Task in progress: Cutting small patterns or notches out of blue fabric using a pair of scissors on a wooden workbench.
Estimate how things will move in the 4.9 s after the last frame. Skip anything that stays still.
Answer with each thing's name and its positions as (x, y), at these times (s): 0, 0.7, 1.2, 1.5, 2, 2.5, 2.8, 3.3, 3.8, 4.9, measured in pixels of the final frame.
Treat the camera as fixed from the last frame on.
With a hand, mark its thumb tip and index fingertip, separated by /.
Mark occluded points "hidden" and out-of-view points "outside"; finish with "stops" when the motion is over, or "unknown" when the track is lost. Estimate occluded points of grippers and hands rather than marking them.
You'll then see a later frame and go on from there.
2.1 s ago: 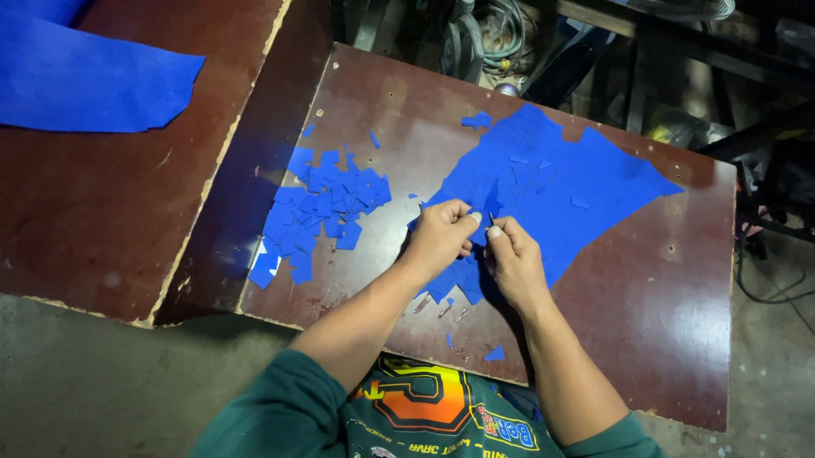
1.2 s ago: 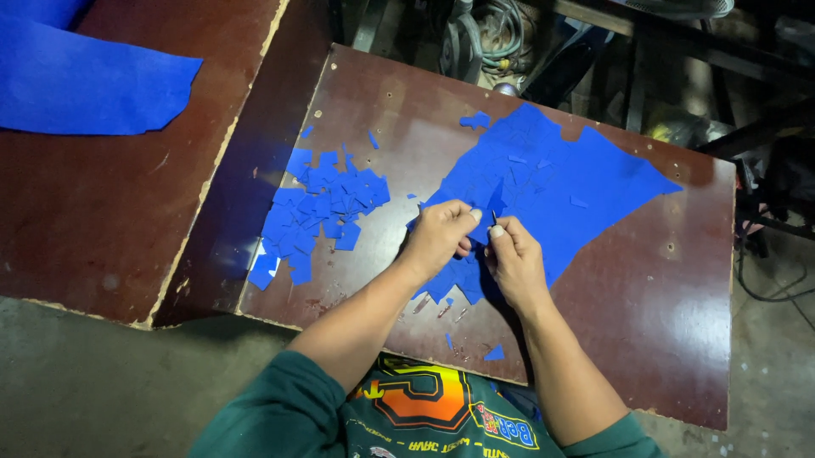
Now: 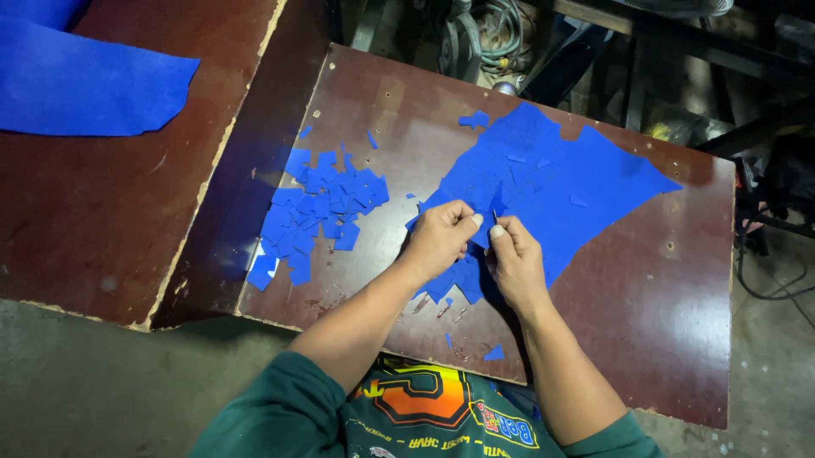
small black thread snips: (495, 221) (498, 220) (490, 226) (490, 225) (490, 230) (482, 235) stops
small blue fabric piece: (486, 212) (484, 210) (474, 209) (471, 210) (472, 209) (470, 209) (472, 213) (471, 213) (470, 218) (463, 220)
left hand: (475, 222)/(479, 231) (475, 222)/(478, 221) (468, 214)/(469, 212) (466, 215)/(461, 208) (459, 204)/(467, 208) (461, 207)/(465, 210) (464, 211)/(467, 216) (465, 218)/(470, 216) (468, 226)/(473, 219) (461, 225)/(474, 218)

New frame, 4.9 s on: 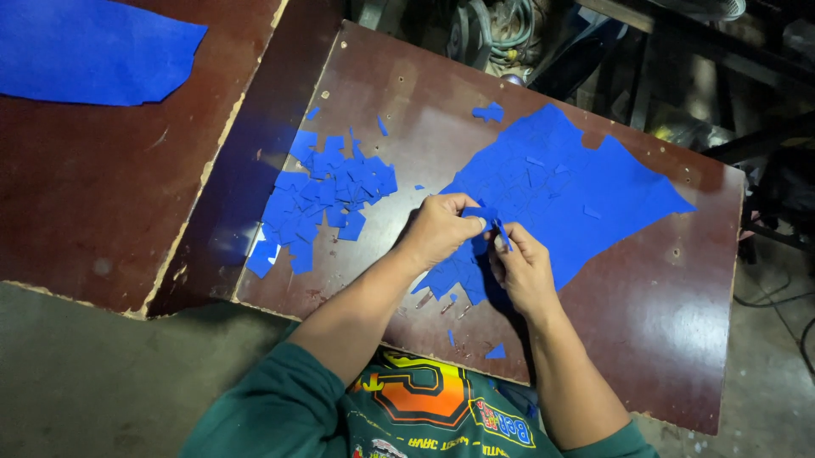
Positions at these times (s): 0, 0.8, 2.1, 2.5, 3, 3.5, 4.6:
small black thread snips: (497, 233) (498, 230) (499, 228) (499, 227) (522, 226) (533, 227) (499, 230)
small blue fabric piece: (479, 216) (480, 218) (485, 221) (485, 223) (492, 232) (498, 235) (484, 208)
left hand: (476, 222)/(489, 215) (476, 226)/(487, 219) (481, 233)/(489, 230) (483, 230)/(486, 234) (486, 243)/(499, 215) (495, 232)/(496, 227) (482, 211)/(483, 210)
right hand: (499, 237)/(489, 242) (500, 235)/(487, 239) (502, 234)/(493, 247) (504, 232)/(497, 248) (506, 233)/(509, 222) (505, 233)/(515, 227) (504, 235)/(486, 234)

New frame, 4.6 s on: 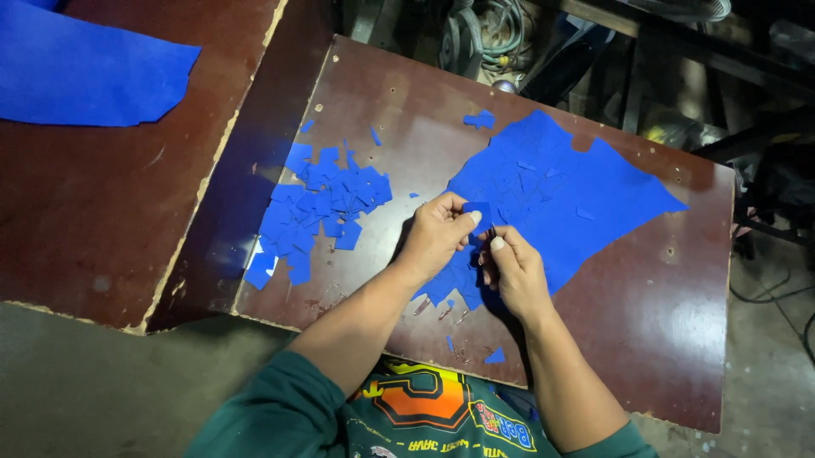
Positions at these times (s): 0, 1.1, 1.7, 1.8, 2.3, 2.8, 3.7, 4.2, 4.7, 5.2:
small black thread snips: (493, 235) (494, 233) (495, 232) (496, 233) (497, 230) (496, 230) (504, 225) (517, 226) (498, 228) (489, 230)
small blue fabric piece: (478, 214) (479, 216) (481, 219) (482, 219) (483, 221) (484, 222) (487, 227) (468, 198) (462, 202) (475, 213)
left hand: (475, 216)/(476, 215) (476, 218)/(475, 217) (480, 218)/(480, 218) (480, 219)/(480, 218) (482, 223)/(483, 222) (484, 225)/(484, 224) (485, 232)/(485, 231) (458, 197)/(460, 205) (468, 206)/(460, 204) (478, 221)/(480, 213)
right hand: (498, 240)/(481, 239) (498, 239)/(484, 242) (499, 238)/(484, 241) (500, 238)/(485, 242) (500, 235)/(485, 239) (501, 235)/(484, 238) (507, 232)/(492, 236) (521, 228)/(501, 222) (501, 234)/(486, 229) (494, 234)/(478, 236)

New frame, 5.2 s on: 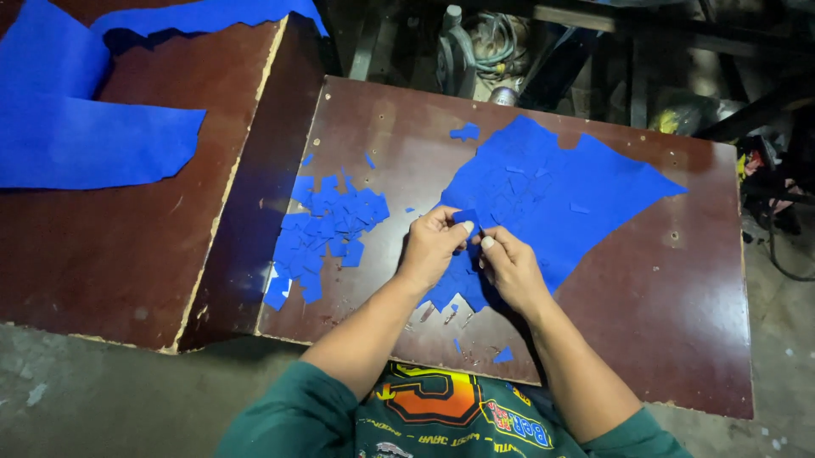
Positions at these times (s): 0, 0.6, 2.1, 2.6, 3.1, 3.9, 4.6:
small black thread snips: (483, 235) (484, 236) (492, 235) (503, 240) (530, 230) stops
small blue fabric piece: (466, 220) (468, 222) (345, 210) hidden hidden hidden hidden
left hand: (470, 228)/(471, 220) (469, 229)/(471, 222) (350, 215)/(343, 204) (460, 305)/(457, 261) stops
right hand: (488, 238)/(473, 241) (488, 239)/(475, 244) (495, 242)/(483, 235) (491, 253)/(486, 238) (528, 237)/(533, 213) (537, 236)/(536, 216) (540, 236)/(539, 218)

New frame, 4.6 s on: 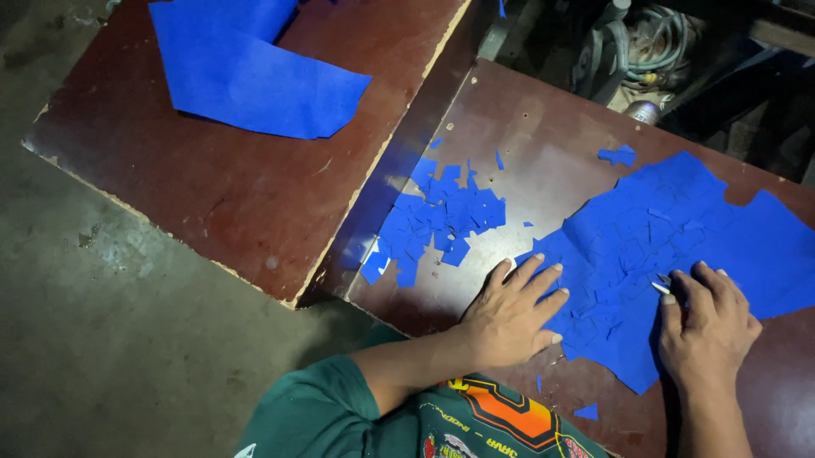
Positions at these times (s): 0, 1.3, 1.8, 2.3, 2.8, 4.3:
small black thread snips: (667, 288) (671, 291) (672, 298) (706, 304) (696, 301) (619, 276)
left hand: (554, 339)/(565, 293) (545, 313)/(556, 275) (544, 325)/(553, 294) (545, 325)/(553, 297) (547, 318)/(557, 293) (532, 265)/(534, 254)
right hand: (672, 296)/(678, 275) (671, 297)/(681, 288) (673, 297)/(688, 303) (708, 304)/(724, 295) (689, 302)/(712, 287) (619, 285)/(612, 268)

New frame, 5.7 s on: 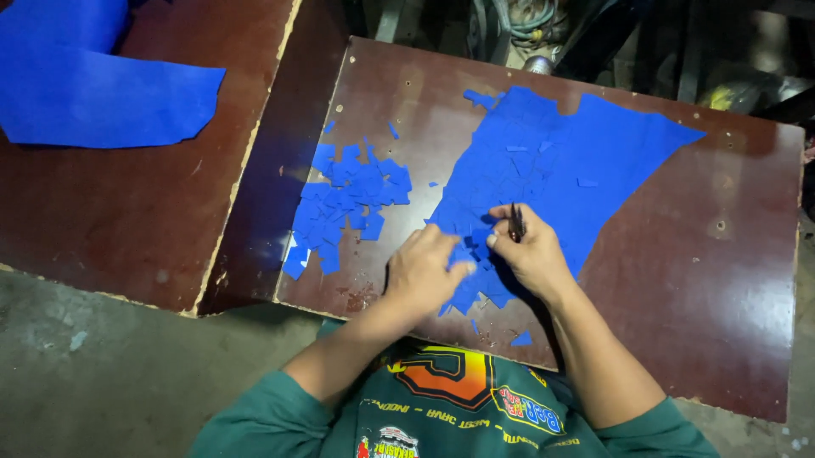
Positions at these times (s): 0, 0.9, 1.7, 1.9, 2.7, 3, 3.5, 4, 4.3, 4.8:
small black thread snips: (516, 224) (525, 219) (501, 223) (500, 221) (501, 219) stops
small blue fabric piece: hidden (491, 227) (482, 202) (482, 201) (485, 202) (486, 204) (488, 206) (492, 209) stops
left hand: (468, 264)/(459, 242) (486, 235)/(482, 233) (475, 208)/(474, 208) (476, 210)/(476, 210) (481, 210)/(480, 212) (482, 212)/(482, 214) (483, 214)/(483, 216) (487, 218)/(488, 220) (491, 220)/(490, 222) (489, 223)/(486, 227)
right hand: (491, 240)/(493, 213) (501, 226)/(503, 207) (503, 228)/(486, 222) (503, 229)/(488, 227) (504, 225)/(492, 227) stops

